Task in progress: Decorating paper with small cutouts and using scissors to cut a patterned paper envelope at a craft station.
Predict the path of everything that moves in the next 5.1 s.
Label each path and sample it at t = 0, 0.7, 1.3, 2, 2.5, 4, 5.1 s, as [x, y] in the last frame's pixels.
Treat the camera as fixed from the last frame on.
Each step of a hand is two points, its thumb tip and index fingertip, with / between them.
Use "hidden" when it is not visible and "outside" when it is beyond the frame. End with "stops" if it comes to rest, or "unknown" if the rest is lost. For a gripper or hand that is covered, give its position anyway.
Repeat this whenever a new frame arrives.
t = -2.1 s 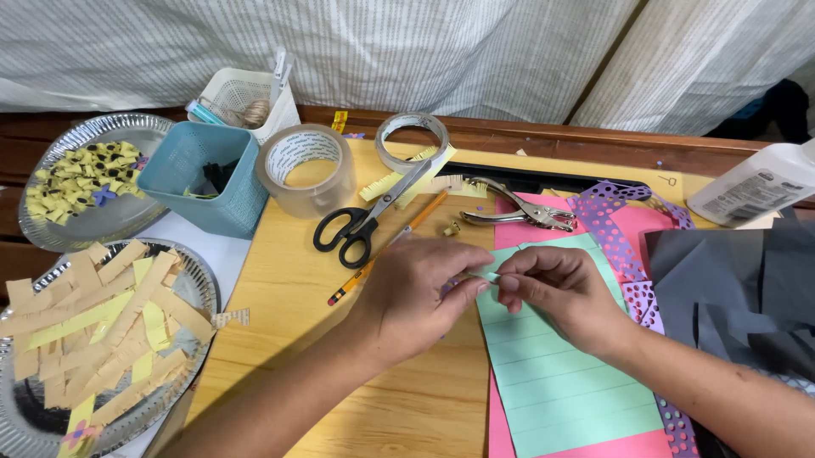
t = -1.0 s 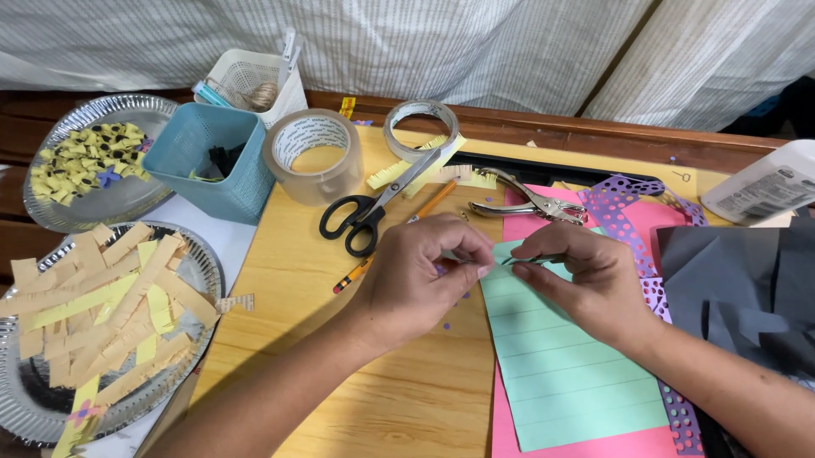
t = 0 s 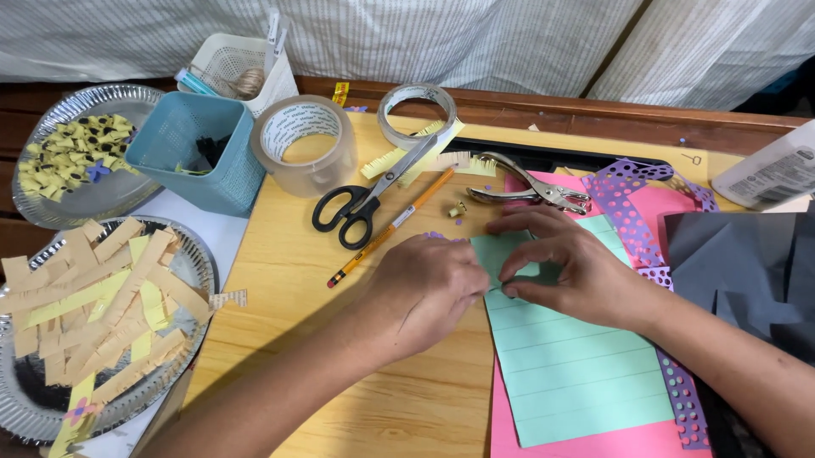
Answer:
left hand: [470, 292]/[471, 296] [467, 286]/[471, 292] [457, 286]/[463, 302] [479, 288]/[478, 284] [479, 279]/[479, 283] [480, 275]/[481, 284] [469, 276]/[465, 293]
right hand: [506, 292]/[504, 281] [502, 291]/[494, 286] [519, 280]/[494, 292] [522, 313]/[496, 296] [511, 303]/[506, 275] [528, 284]/[519, 292] [522, 279]/[505, 282]

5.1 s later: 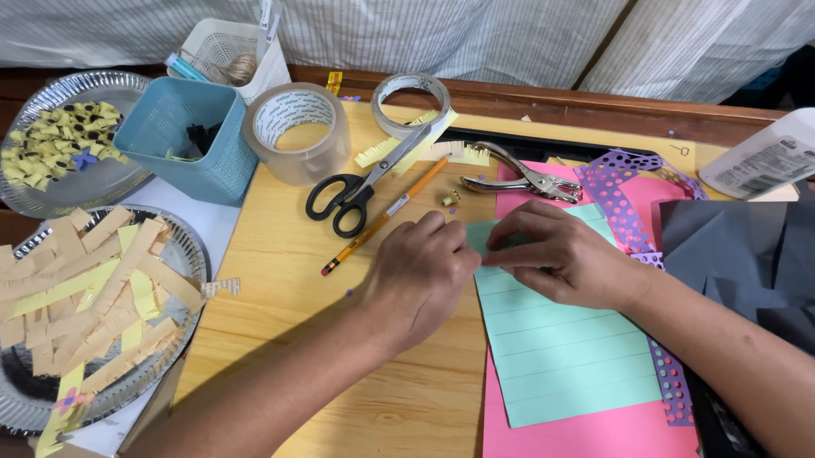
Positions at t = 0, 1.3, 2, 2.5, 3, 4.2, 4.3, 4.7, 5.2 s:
narrow mint green paper strip: [481, 263] [462, 285] [476, 263] [456, 280] [461, 268] [491, 253] [486, 251] [481, 250] [486, 258]
left hand: [454, 260]/[451, 277] [446, 287]/[449, 289] [451, 280]/[460, 274] [434, 254]/[433, 275] [447, 249]/[464, 261] [473, 251]/[479, 251] [480, 264]/[484, 249] [475, 251]/[483, 244] [470, 260]/[477, 255]
right hand: [505, 262]/[489, 265] [507, 250]/[485, 266] [507, 255]/[482, 263] [496, 271]/[479, 265] [491, 264]/[480, 252] [515, 253]/[515, 237] [513, 251]/[514, 235] [504, 257]/[502, 240] [508, 260]/[497, 248]

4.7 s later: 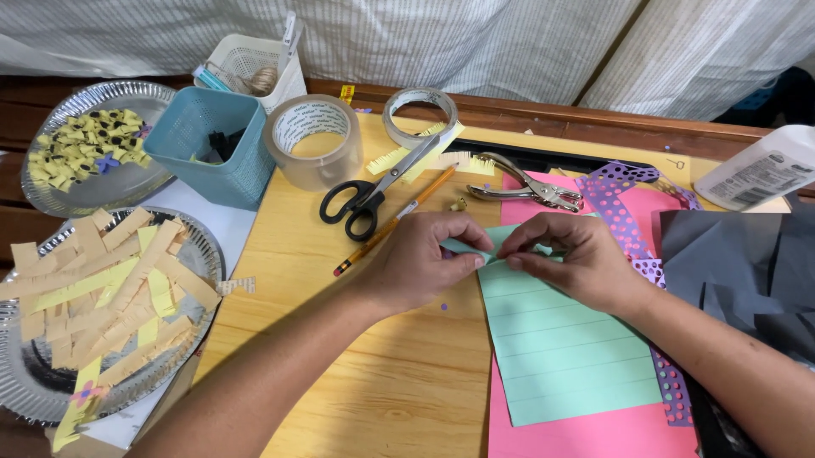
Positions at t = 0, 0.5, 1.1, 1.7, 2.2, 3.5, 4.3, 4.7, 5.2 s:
narrow mint green paper strip: [486, 258] [491, 266] [491, 266] [492, 271] [490, 272] [490, 274] [490, 278] [483, 285] [477, 291]
left hand: [481, 258]/[489, 252] [475, 267]/[482, 263] [474, 266]/[476, 268] [469, 271]/[474, 276] [463, 270]/[462, 288] [460, 279]/[462, 290] [456, 279]/[470, 290] [452, 279]/[468, 291] [453, 271]/[481, 291]
right hand: [508, 265]/[506, 249] [512, 268]/[502, 257] [507, 266]/[504, 255] [503, 269]/[507, 260] [504, 270]/[507, 261] [503, 269]/[507, 263] [502, 269]/[506, 267] [498, 274]/[506, 266] [493, 275]/[501, 268]

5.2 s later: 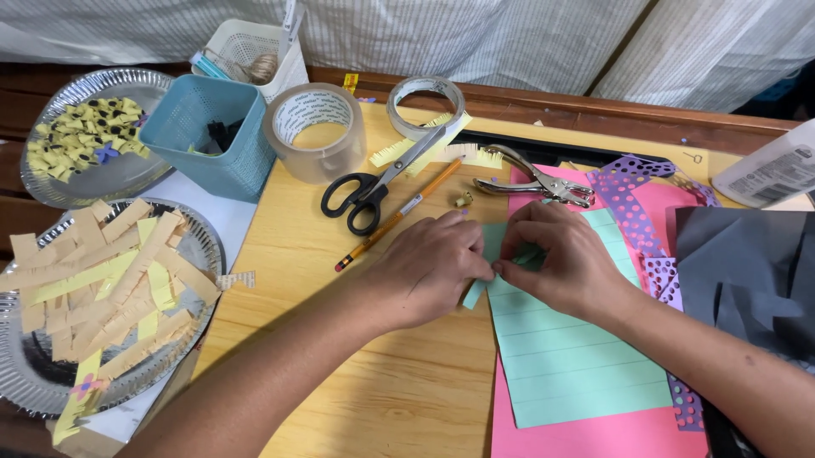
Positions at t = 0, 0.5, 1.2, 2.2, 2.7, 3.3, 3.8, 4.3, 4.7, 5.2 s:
narrow mint green paper strip: [481, 284] [485, 268] [500, 251] [500, 264] [494, 270] stops
left hand: [458, 263]/[486, 283] [472, 244]/[487, 244] [484, 260]/[493, 257] [486, 265]/[494, 259] [477, 269]/[483, 269] [477, 267]/[481, 270] [474, 272]/[474, 273] [458, 276]/[467, 283] [456, 276]/[469, 287] [456, 284]/[468, 291]
right hand: [499, 268]/[507, 260] [510, 269]/[508, 259] [516, 255]/[513, 256] [519, 280]/[514, 262] [519, 281]/[510, 270] [511, 276]/[507, 273] [515, 275]/[507, 278] [506, 281]/[503, 277] [506, 277]/[507, 269] [508, 277]/[510, 267]

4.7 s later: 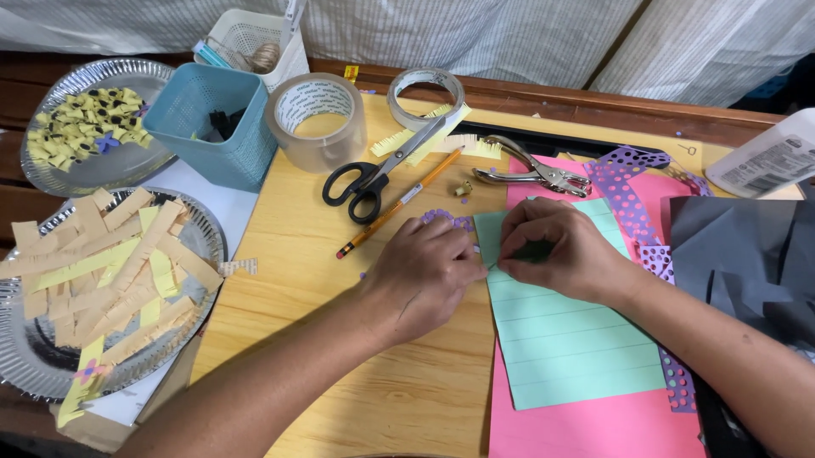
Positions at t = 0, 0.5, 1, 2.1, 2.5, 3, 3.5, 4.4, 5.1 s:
left hand: [455, 268]/[468, 279] [456, 276]/[467, 283] [454, 278]/[469, 287] [466, 283]/[467, 283] [456, 280]/[463, 290] [470, 280]/[475, 289] [465, 262]/[476, 255] [486, 274]/[493, 261] [461, 265]/[475, 248]
right hand: [504, 269]/[506, 261] [507, 269]/[509, 260] [507, 271]/[508, 263] [509, 266]/[491, 270] [511, 264]/[492, 270] [504, 261]/[504, 277] [507, 273]/[499, 263] [506, 274]/[499, 270] [494, 274]/[487, 264]

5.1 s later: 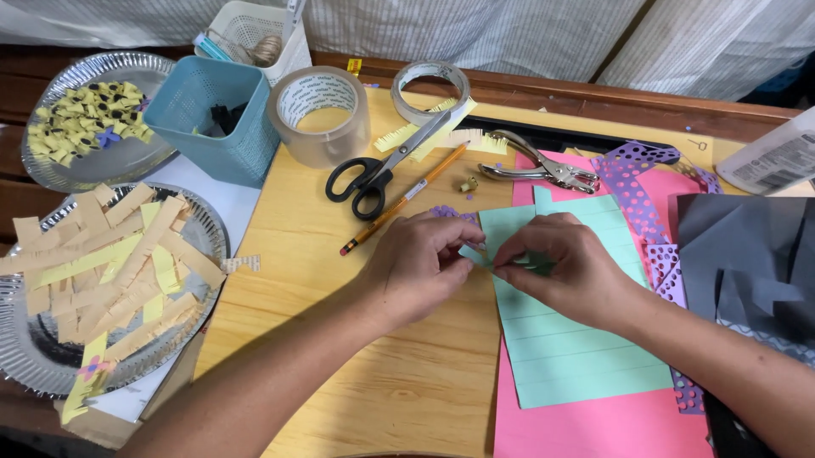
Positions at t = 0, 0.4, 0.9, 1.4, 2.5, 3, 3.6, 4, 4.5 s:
narrow mint green paper strip: [484, 262] [485, 258] [490, 277] [485, 272] [487, 276] [481, 276] [480, 276] [482, 277] [469, 275]
left hand: [467, 264]/[482, 247] [472, 258]/[477, 254] [473, 274]/[481, 268] [470, 268]/[476, 262] [458, 280]/[474, 282] [454, 281]/[468, 289] [453, 283]/[464, 289] [453, 289]/[458, 295] [451, 277]/[458, 277]
right hand: [501, 273]/[494, 263] [499, 264]/[498, 255] [508, 268]/[509, 265] [497, 268]/[497, 261] [514, 277]/[493, 281] [504, 272]/[486, 275] [506, 271]/[487, 276] [507, 271]/[490, 277] [505, 271]/[481, 276]

